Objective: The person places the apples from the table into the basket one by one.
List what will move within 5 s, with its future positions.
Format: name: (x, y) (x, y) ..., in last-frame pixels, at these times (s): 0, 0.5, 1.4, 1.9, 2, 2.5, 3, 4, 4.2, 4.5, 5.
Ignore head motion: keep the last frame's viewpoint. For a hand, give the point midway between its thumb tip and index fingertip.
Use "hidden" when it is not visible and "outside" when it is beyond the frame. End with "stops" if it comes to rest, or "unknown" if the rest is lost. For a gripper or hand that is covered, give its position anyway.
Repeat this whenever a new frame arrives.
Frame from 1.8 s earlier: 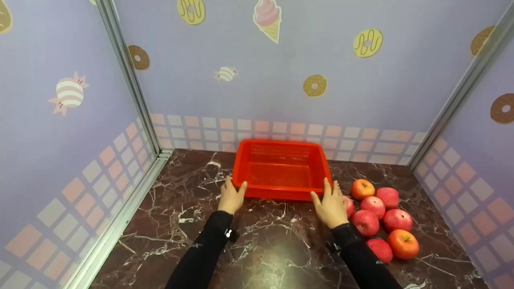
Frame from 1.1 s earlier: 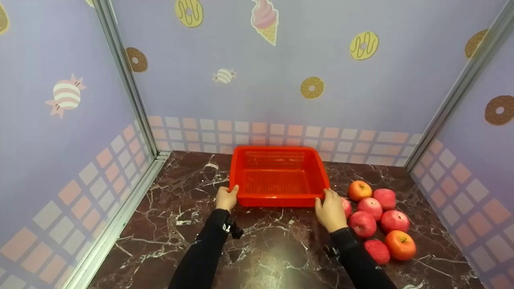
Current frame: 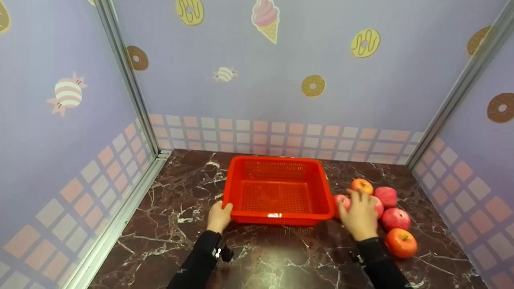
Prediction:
red plastic basket: (278, 190) (279, 201) (281, 206) stops
red apple: (363, 222) (363, 222) (363, 222) (356, 220) (355, 221) (356, 220) (356, 221) (363, 202) (352, 188) (321, 177) (276, 186)
left hand: (228, 203) (225, 216) (226, 222) (226, 222) (226, 222) (224, 214) (223, 202) (228, 203) stops
right hand: (341, 193) (370, 201) (359, 213) (346, 215) (345, 215) (343, 215) (344, 215) (351, 193) (342, 179) (310, 170) (266, 181)

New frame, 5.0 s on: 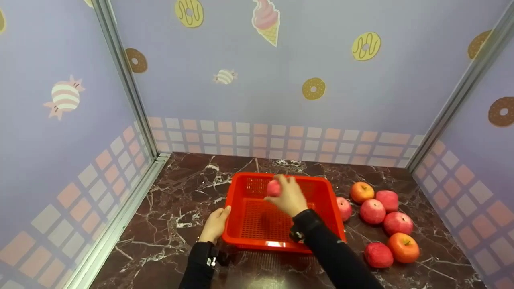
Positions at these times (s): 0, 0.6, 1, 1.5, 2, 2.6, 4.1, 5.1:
red apple: (277, 190) (256, 211) (254, 216) (259, 222) stops
right hand: (266, 186) (247, 208) (246, 213) (246, 211) (247, 209) (251, 200) (357, 229) (357, 245)

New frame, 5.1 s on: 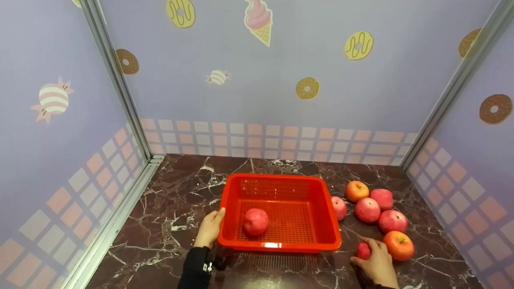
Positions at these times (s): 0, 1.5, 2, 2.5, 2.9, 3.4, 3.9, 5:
small dark red apple: (367, 252) (369, 233) (332, 225) (290, 228) (284, 228) (280, 231) (271, 233) (271, 233)
right hand: (353, 244) (356, 224) (321, 215) (278, 222) (271, 224) (272, 224) (272, 223) (275, 217)

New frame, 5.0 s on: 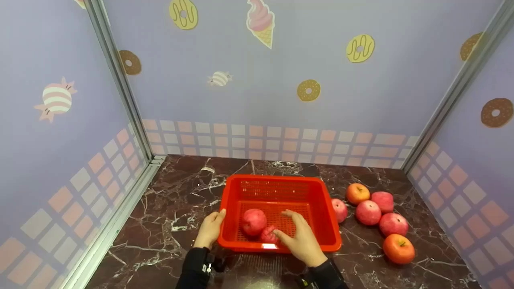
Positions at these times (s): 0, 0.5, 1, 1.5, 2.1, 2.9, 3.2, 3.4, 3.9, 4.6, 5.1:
orange-red apple: (398, 249) (398, 249) (398, 249) (398, 249) (397, 246) (398, 245) (399, 245) (399, 245) (394, 236) (364, 216) (329, 215)
right hand: (275, 219) (300, 214) (357, 213) (391, 221) (389, 232) (390, 234) (391, 235) (392, 234) (388, 224) (355, 207) (320, 206)

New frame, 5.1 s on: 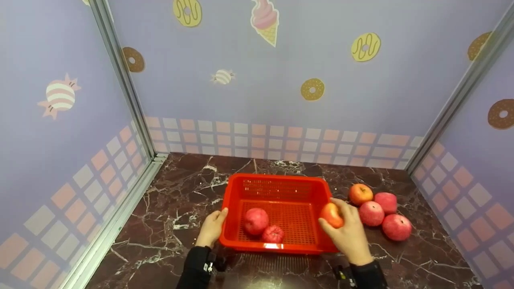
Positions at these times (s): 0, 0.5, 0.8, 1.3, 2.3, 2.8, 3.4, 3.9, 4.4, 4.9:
orange-red apple: (333, 217) (304, 223) (301, 226) (294, 224) (272, 205) stops
right hand: (323, 206) (293, 215) (288, 221) (287, 220) (288, 219) (289, 217) (300, 209) (330, 201) (372, 199) (393, 203)

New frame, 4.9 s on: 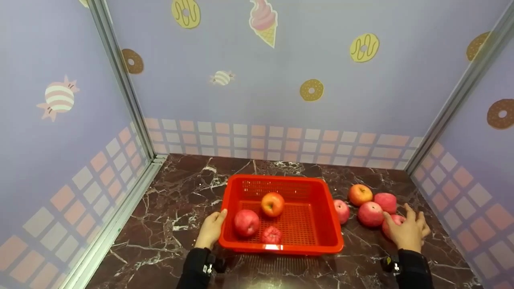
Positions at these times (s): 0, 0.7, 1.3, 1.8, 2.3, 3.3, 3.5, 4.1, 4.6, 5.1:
pinkish-red apple: (394, 227) (394, 226) (393, 227) (393, 228) (396, 214) (310, 176) (301, 182) (295, 198) (295, 205) (295, 207)
right hand: (392, 204) (385, 211) (384, 218) (385, 218) (388, 202) (303, 169) (294, 173) (287, 191) (285, 201) (287, 202)

